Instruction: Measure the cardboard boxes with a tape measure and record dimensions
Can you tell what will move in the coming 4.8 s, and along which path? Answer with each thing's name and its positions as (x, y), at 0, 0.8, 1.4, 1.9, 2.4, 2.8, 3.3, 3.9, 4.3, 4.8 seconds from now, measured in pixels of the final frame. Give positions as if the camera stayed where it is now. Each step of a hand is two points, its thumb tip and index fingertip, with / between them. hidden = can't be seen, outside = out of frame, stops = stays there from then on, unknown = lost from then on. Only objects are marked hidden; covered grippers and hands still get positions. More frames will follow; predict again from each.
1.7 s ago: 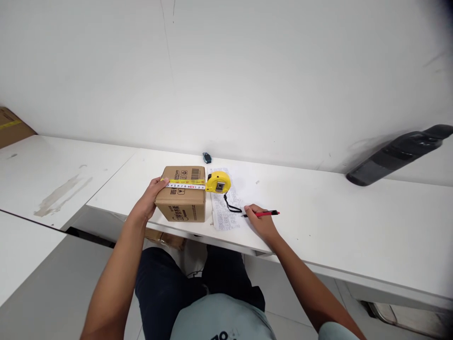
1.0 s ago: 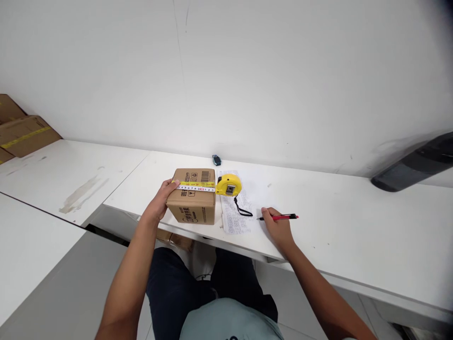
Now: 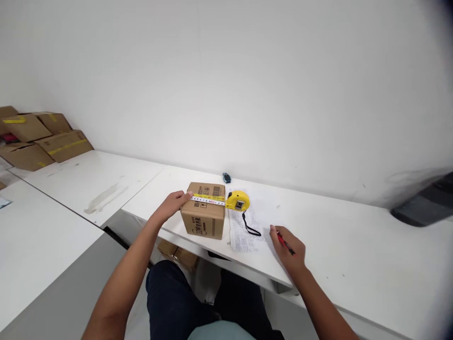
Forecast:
small cardboard box with yellow tape: (205, 210) (205, 210) (205, 210) (206, 212) (188, 210) (199, 212) stops
yellow tape measure: (239, 200) (264, 205) (243, 224) (250, 231) (236, 221) (206, 224) (271, 202) (238, 201) (251, 251) (208, 228)
red and black pen: (281, 234) (266, 226) stops
left hand: (194, 195)/(183, 203) (155, 196)/(147, 205) (185, 208)/(182, 223) (214, 214)/(208, 202) (166, 207)/(177, 211) (182, 217)/(187, 230) (151, 206)/(147, 219) (184, 202)/(180, 213) (175, 201)/(170, 213) (211, 183)/(208, 187)

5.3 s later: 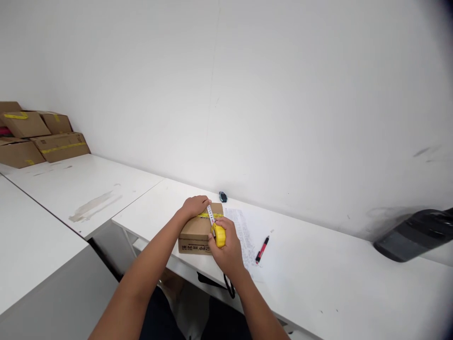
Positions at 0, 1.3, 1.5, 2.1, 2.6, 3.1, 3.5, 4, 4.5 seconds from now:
small cardboard box with yellow tape: (199, 230) (196, 222) (184, 220) (194, 231) (194, 231) (194, 231) (194, 231) (194, 231) (192, 226)
yellow tape measure: (219, 234) (256, 293) (266, 302) (211, 287) (256, 241) (226, 230) (230, 238) (220, 315) (223, 306)
left hand: (211, 200)/(209, 207) (199, 238)/(196, 205) (175, 240)/(163, 210) (195, 277)/(196, 299) (174, 206)/(165, 216) (182, 210)/(182, 215) (175, 206)/(169, 217) (206, 302)/(207, 311) (200, 235)/(195, 211)
right hand: (214, 235)/(217, 223) (249, 293)/(263, 280) (257, 302)/(272, 292) (206, 305)/(209, 277) (251, 249)/(259, 234) (224, 236)/(229, 221) (227, 247)/(232, 233) (219, 329)/(219, 310) (220, 313)/(224, 300)

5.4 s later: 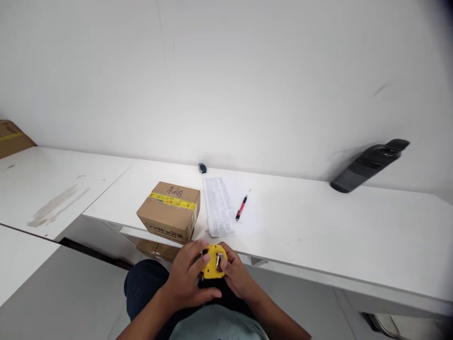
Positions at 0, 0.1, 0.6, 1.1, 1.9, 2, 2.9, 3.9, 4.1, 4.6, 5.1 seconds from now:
yellow tape measure: (214, 262) (214, 259) (225, 238) (226, 238) (226, 237) (225, 237) (225, 235) (225, 276) (215, 259) (211, 257) (202, 224)
red and black pen: (241, 208) (241, 208) (236, 207) (256, 219) (255, 219) (255, 219) (255, 217) (238, 215) stops
left hand: (215, 294)/(208, 258) (227, 284)/(214, 241) (234, 247)/(229, 228) (233, 247)/(229, 228) (235, 247)/(230, 228) (235, 247)/(230, 228) (235, 247)/(229, 226) (237, 303)/(226, 272) (224, 283)/(220, 251) (184, 256)/(179, 266) (156, 196)/(147, 201)
right hand: (221, 263)/(212, 256) (224, 260)/(211, 256) (248, 200)/(239, 197) (238, 210)/(239, 223) (237, 213)/(241, 226) (238, 213)/(244, 226) (239, 212)/(244, 226) (242, 222)/(237, 211) (220, 267)/(214, 240) (207, 267)/(213, 242) (198, 229)/(203, 215)

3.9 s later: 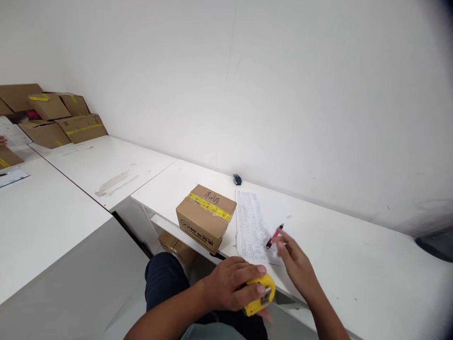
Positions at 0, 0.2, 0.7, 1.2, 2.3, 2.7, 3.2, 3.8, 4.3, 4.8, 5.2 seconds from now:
small cardboard box with yellow tape: (206, 217) (206, 217) (206, 217) (206, 217) (206, 217) (206, 217) (206, 217) (206, 208) (193, 203) (197, 208) (220, 208)
yellow tape measure: (259, 294) (250, 272) (246, 268) (238, 232) (222, 277) (197, 241) (200, 239) (281, 263) (255, 271) (224, 240) (268, 263)
left hand: (268, 329)/(265, 290) (257, 301)/(259, 265) (221, 257)/(212, 265) (196, 192)/(188, 195) (225, 181)/(217, 179) (230, 196)/(224, 194) (230, 197)/(224, 199) (233, 250)/(239, 208) (193, 186)/(193, 181) (180, 194)/(180, 191) (181, 209)/(181, 208)
right hand: (281, 244)/(276, 230) (255, 282)/(249, 252) (240, 276)/(248, 253) (236, 236)/(243, 223) (208, 275)/(225, 273) (189, 248)/(200, 227) (187, 247)/(203, 227) (271, 265)/(286, 251) (252, 269)/(255, 255) (223, 246)/(223, 223) (259, 270)/(261, 247)

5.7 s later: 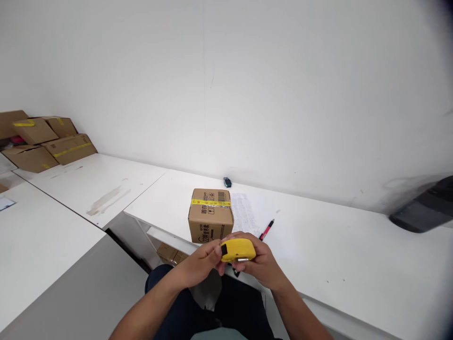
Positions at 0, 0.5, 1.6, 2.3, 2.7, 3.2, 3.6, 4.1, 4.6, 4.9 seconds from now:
yellow tape measure: (238, 250) (250, 210) (245, 287) (262, 263) (258, 258) stops
red and black pen: (265, 231) (265, 231) (265, 231) (264, 228) (291, 243) (286, 236) (288, 235) (289, 233) (289, 230) (288, 228)
left hand: (223, 250)/(224, 264) (195, 203)/(188, 213) (229, 270)/(238, 283) (263, 258)/(259, 254) (258, 250)/(255, 249) (253, 241)/(254, 249) stops
right hand: (236, 268)/(230, 244) (250, 214)/(252, 204) (237, 299)/(242, 272) (278, 222)/(270, 220) (270, 230)/(268, 237) (264, 231)/(274, 245) (265, 231)/(277, 245) (266, 230)/(274, 245) stops

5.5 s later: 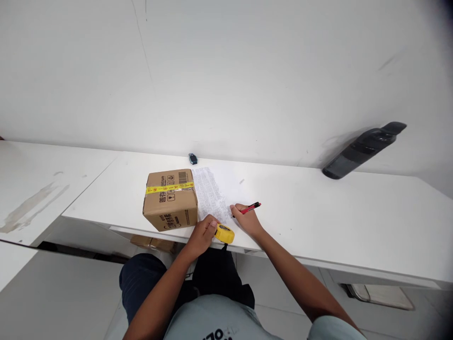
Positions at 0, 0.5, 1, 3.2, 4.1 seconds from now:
yellow tape measure: (224, 234) (219, 246) (215, 258) (269, 218) (279, 177)
red and black pen: (248, 209) (211, 205) stops
left hand: (215, 221)/(219, 229) (208, 231)/(213, 235) (223, 274)/(204, 256) (59, 185)/(59, 202) (82, 185)/(61, 181)
right hand: (231, 207)/(234, 218) (236, 211)/(233, 200) (216, 250)/(214, 247) (266, 199)/(260, 208) (295, 166)/(279, 173)

